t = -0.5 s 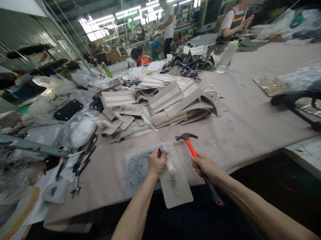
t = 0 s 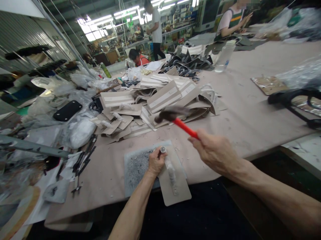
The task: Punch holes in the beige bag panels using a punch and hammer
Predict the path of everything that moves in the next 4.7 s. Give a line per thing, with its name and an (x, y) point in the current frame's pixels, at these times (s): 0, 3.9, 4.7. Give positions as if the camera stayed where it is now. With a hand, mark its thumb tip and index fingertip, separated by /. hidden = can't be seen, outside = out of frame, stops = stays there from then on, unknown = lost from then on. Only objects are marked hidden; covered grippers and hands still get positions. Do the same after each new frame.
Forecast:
red and black claw hammer: (195, 135) (189, 149) (189, 149)
tape-wrapped metal punch: (163, 151) (145, 150) (154, 146)
beige bag panel with handle: hidden (150, 103) (167, 171)
left hand: (165, 154)/(166, 152) (147, 150)/(146, 148) (157, 147)/(156, 145)
right hand: (192, 141)/(196, 145) (165, 107)/(163, 109) (174, 192)/(170, 186)

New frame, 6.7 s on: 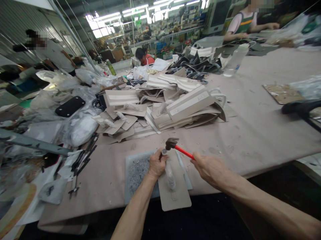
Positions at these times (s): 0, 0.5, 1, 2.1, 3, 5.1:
red and black claw hammer: (192, 157) (200, 160) (200, 160) (203, 163) (253, 124) (196, 166)
tape-wrapped metal punch: (164, 153) (163, 151) (141, 142) (164, 152) (166, 155) (151, 153)
beige bag panel with handle: (173, 181) (173, 181) (170, 173) (178, 184) (178, 184) hidden
left hand: (166, 156)/(167, 154) (168, 154)/(166, 150) (148, 144)/(144, 141) (168, 154)/(167, 151) (168, 159)/(171, 155) (158, 152)/(158, 151)
right hand: (192, 159)/(196, 163) (188, 167)/(183, 159) (176, 166)/(176, 164) (204, 168)/(205, 166) (215, 147)/(215, 150) (161, 134)/(160, 131)

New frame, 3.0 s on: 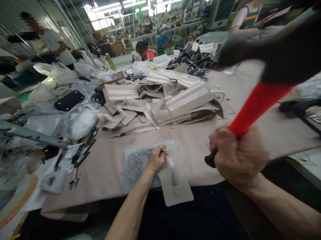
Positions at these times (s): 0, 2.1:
red and black claw hammer: (246, 117) (192, 160)
tape-wrapped metal punch: (165, 149) (150, 148)
left hand: (166, 153)/(168, 150) (156, 146)/(157, 146)
right hand: (210, 139)/(210, 142) (160, 129)/(159, 127)

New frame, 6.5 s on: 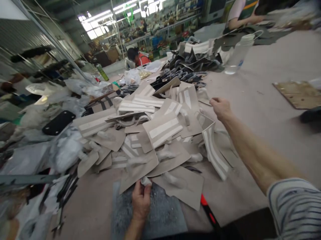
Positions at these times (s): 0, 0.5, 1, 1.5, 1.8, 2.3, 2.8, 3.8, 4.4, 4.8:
red and black claw hammer: (206, 206) (206, 206) (206, 206) (206, 206) (206, 206) (204, 204) (204, 214) (203, 208) (210, 222) (210, 222)
tape-wrapped metal punch: (146, 181) (143, 185) (139, 191) (154, 190) (154, 189) (157, 188) (160, 192) (161, 193) (143, 188) (147, 195)
beige bag panel with handle: (180, 184) (176, 193) (177, 221) (173, 229) (172, 232) (175, 235) (175, 235) (175, 235) (168, 234) (175, 239)
left hand: (150, 184)/(148, 179) (147, 186)/(146, 180) (142, 195)/(144, 189) (158, 194)/(158, 187) (158, 193)/(158, 186) (160, 192)/(160, 184) (163, 197)/(165, 192) (163, 197)/(164, 190) (149, 192)/(146, 183) (153, 200)/(150, 191)
right hand: (210, 100)/(210, 100) (162, 183)/(166, 179) (166, 216)/(168, 197) (165, 228)/(163, 209) (165, 232)/(163, 210) (203, 207)/(206, 202) (199, 213)/(204, 220) (203, 207)/(207, 209) (172, 228)/(172, 225) (170, 223)/(171, 209)

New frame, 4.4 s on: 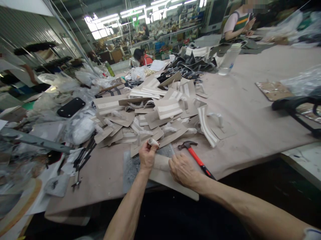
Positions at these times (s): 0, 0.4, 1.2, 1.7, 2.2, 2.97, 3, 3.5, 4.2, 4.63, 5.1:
red and black claw hammer: (200, 163) (200, 163) (197, 159) (194, 144) (217, 123) (198, 164) stops
tape-wrapped metal punch: (153, 143) (156, 149) (160, 150) (163, 152) (163, 153) (162, 151) (162, 151) (155, 153) (147, 156) (146, 156) (144, 153)
beige bag panel with handle: (170, 175) (175, 179) (173, 178) (173, 178) (173, 178) (173, 179) (173, 175) hidden hidden hidden hidden
beige bag panel with handle: (145, 141) (145, 141) (145, 141) (145, 141) (145, 141) (145, 141) (145, 141) (145, 141) (145, 141) (143, 143) (171, 177)
left hand: (157, 144)/(155, 141) (160, 150)/(157, 147) (163, 151)/(162, 148) (164, 155)/(166, 151) stops
right hand: (173, 168)/(173, 168) (172, 167)/(172, 162) (195, 161)/(198, 160) (188, 152)/(191, 155) (194, 139)/(192, 139) (176, 172)/(167, 167) (174, 175)/(167, 172) unknown

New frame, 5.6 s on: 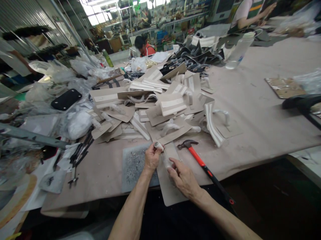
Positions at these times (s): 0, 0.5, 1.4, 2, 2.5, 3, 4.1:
red and black claw hammer: (202, 163) (199, 165) (197, 158) (195, 153) (202, 163) stops
tape-wrapped metal punch: (159, 146) (160, 146) (163, 149) (163, 148) (138, 136) (158, 146) (159, 150)
beige bag panel with handle: (172, 174) (174, 176) (174, 176) (174, 176) (162, 168) (172, 177) (170, 179)
left hand: (162, 148)/(162, 146) (164, 149)/(164, 146) (164, 152)/(165, 149) (167, 152)/(165, 149) (143, 137)/(141, 135) (162, 149)/(160, 146) (162, 152)/(163, 151)
right hand: (171, 168)/(170, 159) (199, 169)/(202, 170) unknown

